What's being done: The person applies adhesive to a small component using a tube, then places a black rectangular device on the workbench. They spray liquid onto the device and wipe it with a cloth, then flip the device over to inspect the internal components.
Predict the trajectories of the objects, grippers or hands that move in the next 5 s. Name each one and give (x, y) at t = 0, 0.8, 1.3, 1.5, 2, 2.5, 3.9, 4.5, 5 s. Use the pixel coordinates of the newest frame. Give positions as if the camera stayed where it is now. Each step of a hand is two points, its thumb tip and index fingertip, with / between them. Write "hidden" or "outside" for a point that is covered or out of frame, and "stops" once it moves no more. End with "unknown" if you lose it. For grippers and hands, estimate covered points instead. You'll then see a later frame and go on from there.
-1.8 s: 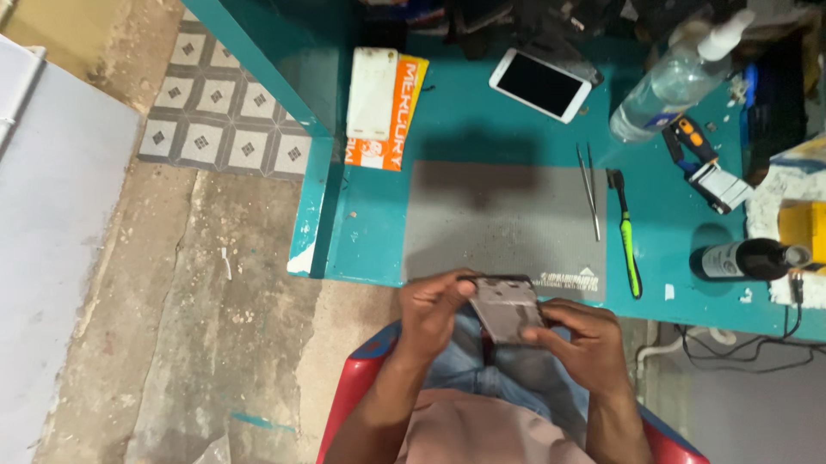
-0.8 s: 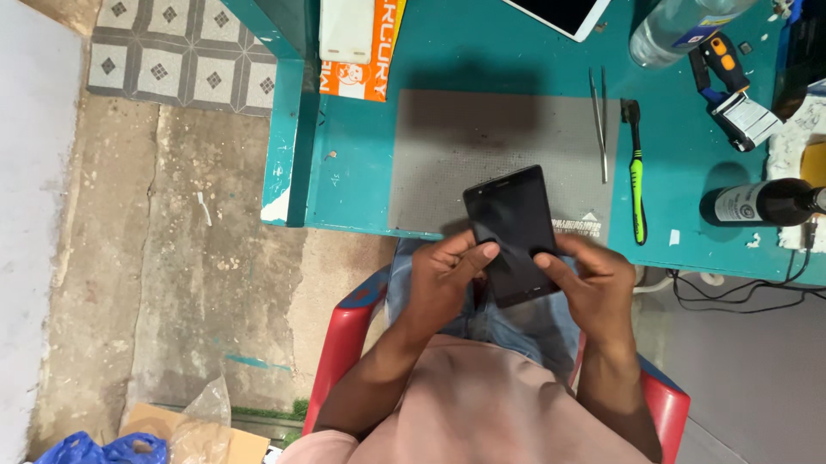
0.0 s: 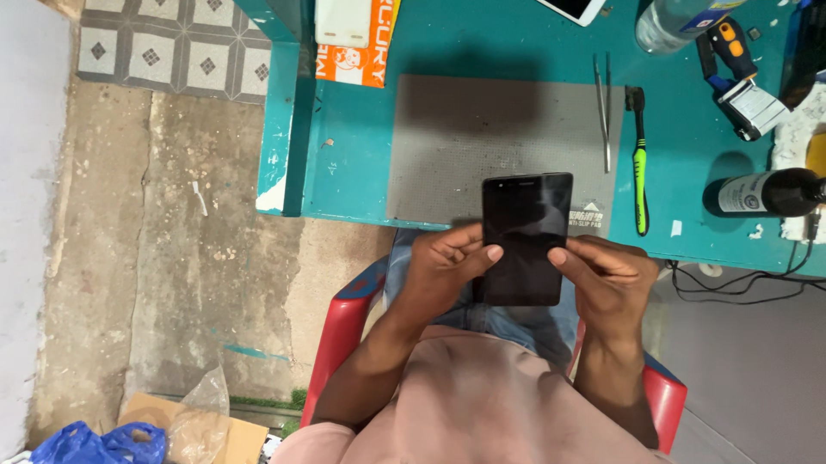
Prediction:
black smartphone: (524, 238) (475, 208) (504, 204) (512, 208) (496, 210) (527, 226) (479, 181) (476, 177) (478, 173)
clear spray bottle: (679, 19) (679, 19) (679, 19) (679, 19) (679, 19) (679, 19) outside (651, 239) (554, 258)
left hand: (498, 249)/(507, 224) (453, 224)/(450, 237) (477, 228)/(487, 198) (483, 233)/(496, 210) (480, 223)/(489, 201) (501, 237)/(513, 216) (471, 202)/(468, 195) (468, 200)/(460, 203) (471, 198)/(469, 197)
right hand: (555, 256)/(563, 242) (596, 262)/(573, 245) (526, 267)/(559, 211) (514, 260)/(528, 224) (529, 245)/(546, 208) (527, 230)/(556, 180) outside (708, 257)/(751, 100) (524, 248)/(535, 163)

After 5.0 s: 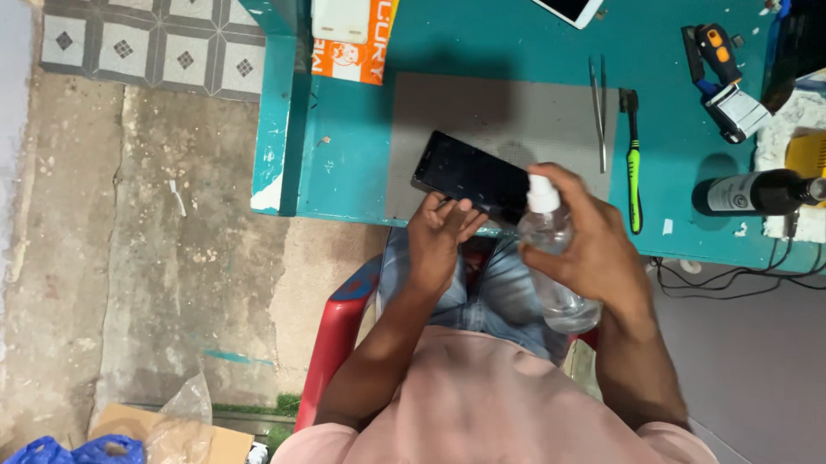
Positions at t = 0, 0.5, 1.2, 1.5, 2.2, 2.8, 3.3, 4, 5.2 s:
black smartphone: (472, 177) (468, 180) (472, 180) (473, 180) (486, 194) (486, 194) (486, 194) (492, 190) (500, 188)
clear spray bottle: (556, 258) (539, 261) (715, 68) outside (730, 6) stops
left hand: (468, 201)/(464, 200) (467, 204)/(464, 201) (467, 202)/(461, 203) (466, 202)/(464, 202) (481, 227)/(486, 232) (483, 226)/(487, 231) (481, 227)/(485, 233) (470, 223)/(450, 134) (463, 227)/(447, 149)
right hand: (525, 249)/(537, 166) (508, 247)/(519, 172) (700, 59)/(805, 17) outside outside outside outside (539, 237)/(591, 169) (569, 205)/(577, 194)

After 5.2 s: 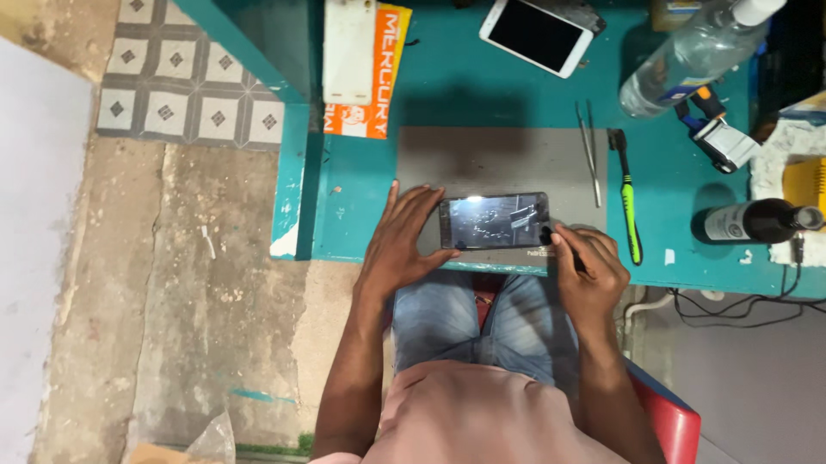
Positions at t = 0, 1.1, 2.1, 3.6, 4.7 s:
black smartphone: (494, 220) (495, 225) (498, 216) (511, 211) (520, 200)
left hand: (458, 258)/(439, 187) (456, 260)/(441, 196) (458, 255)/(442, 193) (469, 250)/(448, 183) (306, 190)/(292, 161)
right hand: (555, 235)/(561, 225) (555, 237)/(560, 226) (550, 231)/(562, 213) (597, 114)/(618, 102) (598, 199)/(608, 180)

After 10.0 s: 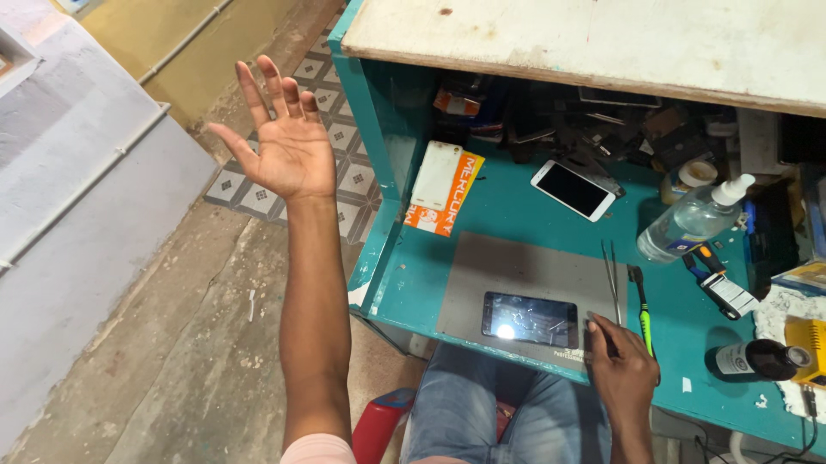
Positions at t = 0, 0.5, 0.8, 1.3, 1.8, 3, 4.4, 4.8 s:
left hand: (209, 128)/(240, 64) (219, 137)/(252, 79) (226, 144)/(258, 93) (226, 144)/(258, 96) (235, 60)/(235, 19) (350, 312)/(357, 323) (382, 300)/(385, 283) (491, 365)/(480, 292)
right hand: (593, 326)/(599, 316) (593, 327)/(597, 317) (593, 328)/(597, 316) (594, 327)/(598, 317) (597, 330)/(600, 319) (592, 334)/(597, 323) (555, 354)/(585, 319) (546, 365)/(583, 301)

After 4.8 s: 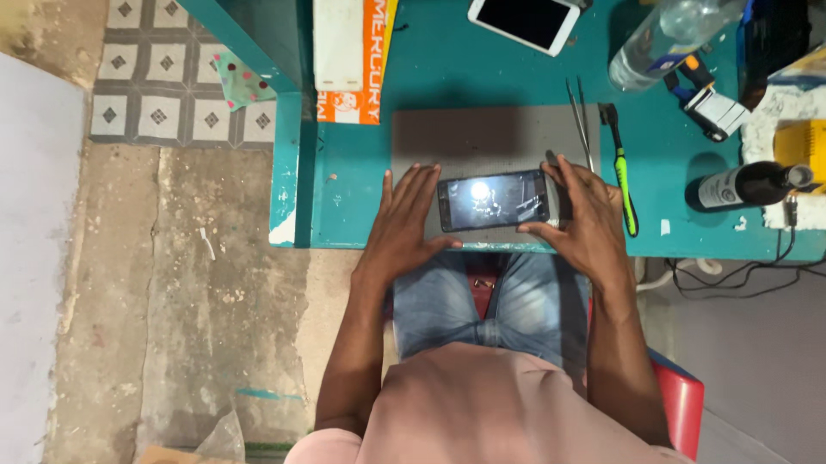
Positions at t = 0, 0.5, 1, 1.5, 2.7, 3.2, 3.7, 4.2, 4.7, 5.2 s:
mint green polka-dot cloth: (240, 81) (240, 81) (240, 81) (240, 81) hidden hidden (109, 38) (505, 305) (538, 243) (543, 206)
left hand: (460, 247)/(435, 168) (456, 237)/(447, 167) (456, 232)/(444, 162) (457, 237)/(441, 162) (106, 151)/(85, 125) (84, 43)/outside (95, 53)/(104, 54) (515, 313)/(500, 300) (458, 241)/(441, 176) (451, 245)/(427, 168)
right hand: (521, 234)/(563, 153) (521, 237)/(574, 161) (524, 236)/(576, 164) (524, 237)/(571, 167) (525, 234)/(564, 169) (526, 234)/(565, 175) (546, 232)/(590, 185) (502, 328)/(515, 294) (543, 237)/(543, 208) (505, 211)/(511, 197)

